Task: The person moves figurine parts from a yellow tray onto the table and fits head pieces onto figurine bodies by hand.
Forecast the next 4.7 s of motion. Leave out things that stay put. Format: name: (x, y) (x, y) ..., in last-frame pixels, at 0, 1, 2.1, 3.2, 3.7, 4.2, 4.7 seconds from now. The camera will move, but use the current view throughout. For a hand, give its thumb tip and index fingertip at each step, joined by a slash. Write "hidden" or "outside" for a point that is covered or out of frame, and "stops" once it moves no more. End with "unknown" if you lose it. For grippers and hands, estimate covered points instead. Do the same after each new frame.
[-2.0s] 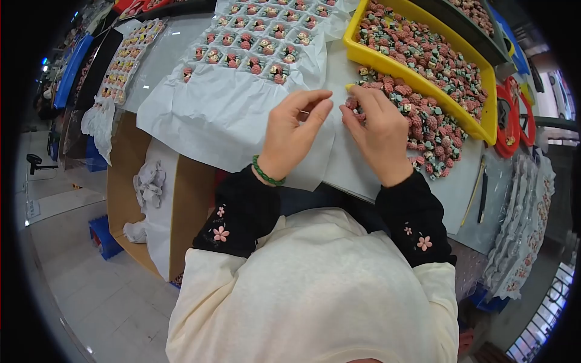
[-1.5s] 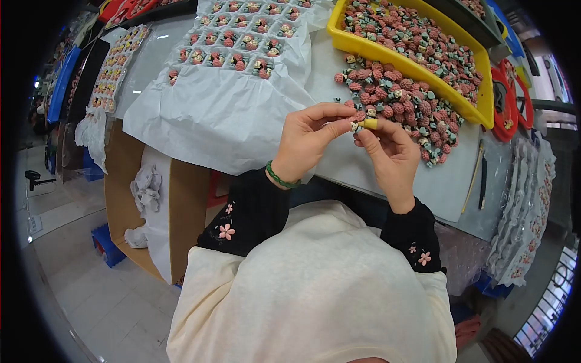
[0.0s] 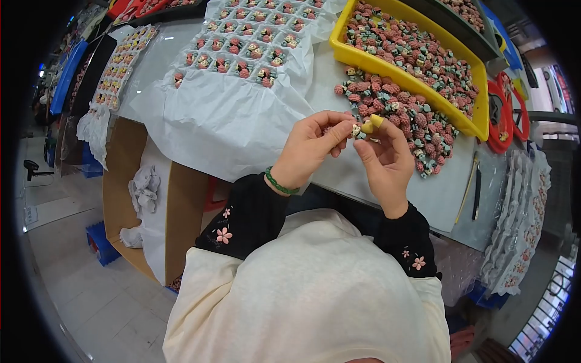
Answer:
pink-headed figurine: (357, 131) (344, 133) (195, 80) (191, 83) stops
left hand: (346, 125)/(356, 120) (346, 145)/(354, 118) (204, 81)/(189, 62) (263, 193)/(251, 182) (262, 186)/(254, 179) (273, 179)/(264, 170) unknown
right hand: (358, 143)/(372, 120) (350, 143)/(353, 129) (363, 208)/(368, 201) (448, 194)/(457, 186) (441, 193)/(450, 187) (442, 193)/(453, 187) (446, 196)/(458, 188)

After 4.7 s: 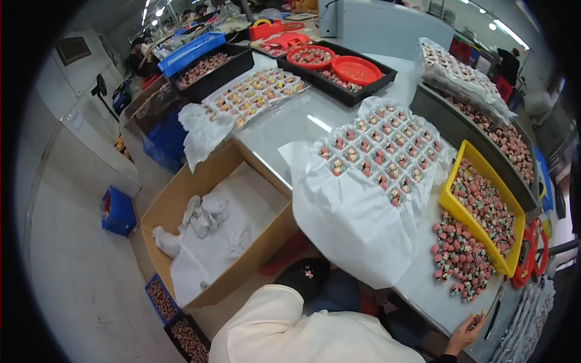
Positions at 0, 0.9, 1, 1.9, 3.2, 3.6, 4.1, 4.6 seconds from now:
pink-headed figurine: hidden hidden hidden hidden hidden hidden (452, 262) (463, 275)
right hand: (473, 317)/(483, 311) (472, 318)/(481, 313) (472, 314)/(479, 310) (473, 315)/(481, 312) (473, 317)/(480, 312) (475, 316)/(480, 312) (473, 302)/(479, 297) (466, 283)/(470, 276)

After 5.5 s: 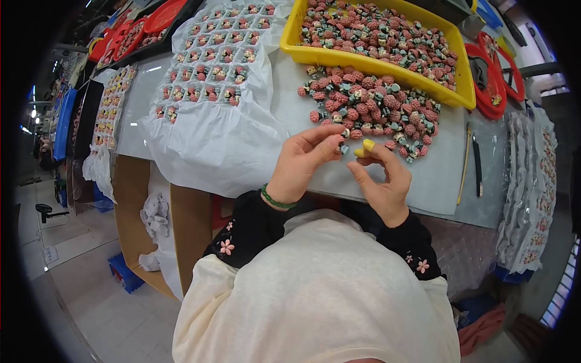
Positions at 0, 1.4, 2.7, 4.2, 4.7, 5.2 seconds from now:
pink-headed figurine: (341, 147) (334, 153) hidden (187, 114) stops
left hand: (333, 140)/(342, 128) (333, 147)/(343, 127) (191, 118)/(185, 102) (321, 137)/(329, 125) (298, 123)/(310, 122) (330, 128)/(333, 122)
right hand: (355, 165)/(367, 144) (353, 158)/(365, 138) (353, 144)/(346, 137) (338, 157)/(345, 141) (332, 137)/(333, 126) (342, 145)/(343, 131)

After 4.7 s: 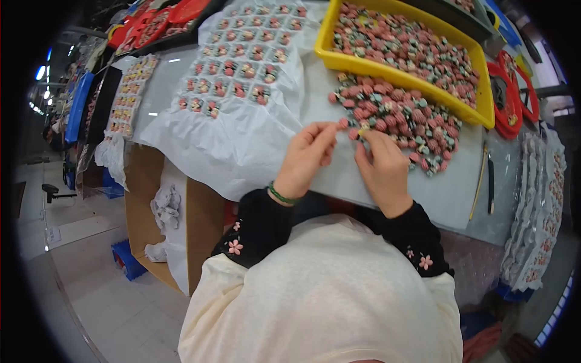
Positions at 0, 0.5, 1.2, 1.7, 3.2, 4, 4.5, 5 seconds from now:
pink-headed figurine: (362, 149) (367, 148) (367, 142) (363, 149) hidden (231, 113) stops
pink-headed figurine: hidden hidden hidden hidden hidden (396, 156) (388, 156) (384, 153)
left hand: (330, 129)/(340, 129) (362, 137)/(365, 132) (355, 134)/(366, 123) (363, 150)/(370, 129) (258, 108)/(237, 83) (390, 161)/(399, 148) (383, 154)/(387, 145) (375, 147)/(385, 138)
right hand: (361, 146)/(363, 135) (371, 154)/(373, 141) (376, 157)/(393, 132) (371, 149)/(371, 139) (373, 179)/(374, 169) (400, 165)/(402, 152) (388, 173)/(395, 156) (384, 166)/(400, 150)

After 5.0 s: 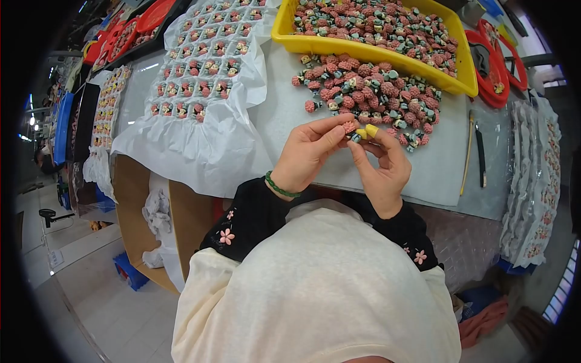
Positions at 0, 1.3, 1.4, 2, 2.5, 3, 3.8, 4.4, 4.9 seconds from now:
pink-headed figurine: (352, 132) (338, 130) (336, 130) (333, 132) (331, 134) hidden hidden hidden hidden
pink-headed figurine: hidden hidden hidden (355, 134) (348, 137) (349, 136) (338, 151) (212, 117) hidden
left hand: (340, 126)/(352, 115) (332, 121)/(342, 111) (333, 119)/(342, 110) (347, 125)/(355, 122) (339, 137)/(345, 117) (333, 130)/(345, 115) (337, 145)/(342, 121) (219, 121)/(209, 106) (234, 128)/(216, 100)
right hand: (354, 146)/(369, 126) (370, 113)/(378, 94) (375, 99)/(377, 77) (365, 138)/(361, 128) (357, 149)/(373, 121) (357, 147)/(370, 121) (345, 146)/(349, 136) (348, 137)/(337, 134) (369, 136)/(366, 127)

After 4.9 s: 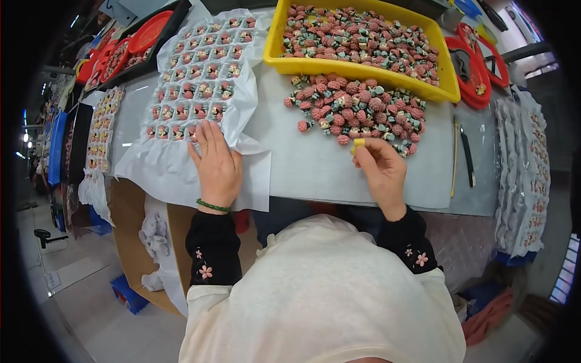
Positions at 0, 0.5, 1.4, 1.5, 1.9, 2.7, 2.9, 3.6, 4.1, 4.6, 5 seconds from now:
pink-headed figurine: hidden hidden (336, 151) (335, 152) (334, 154) (350, 159) (380, 160) (406, 164) (402, 170) stops
black craft knife: (468, 157) (468, 157) (468, 157) (468, 157) (468, 157) (468, 157) (468, 157) (431, 183) (428, 187) stops
left hand: (231, 150)/(213, 124) (298, 153)/(310, 135) (327, 150)/(331, 135) (326, 152)/(332, 139) (326, 156)/(330, 136) (343, 158)/(348, 145) (370, 165)/(373, 156) (401, 170)/(402, 157) (399, 178)/(400, 164) stops
right hand: (360, 151)/(357, 143) (386, 107)/(389, 95) (347, 156)/(343, 143) (344, 160)/(345, 144) (339, 165)/(354, 137) (426, 146)/(434, 134) (471, 145)/(477, 135) (424, 175)/(427, 169) (416, 178)/(420, 176) unknown

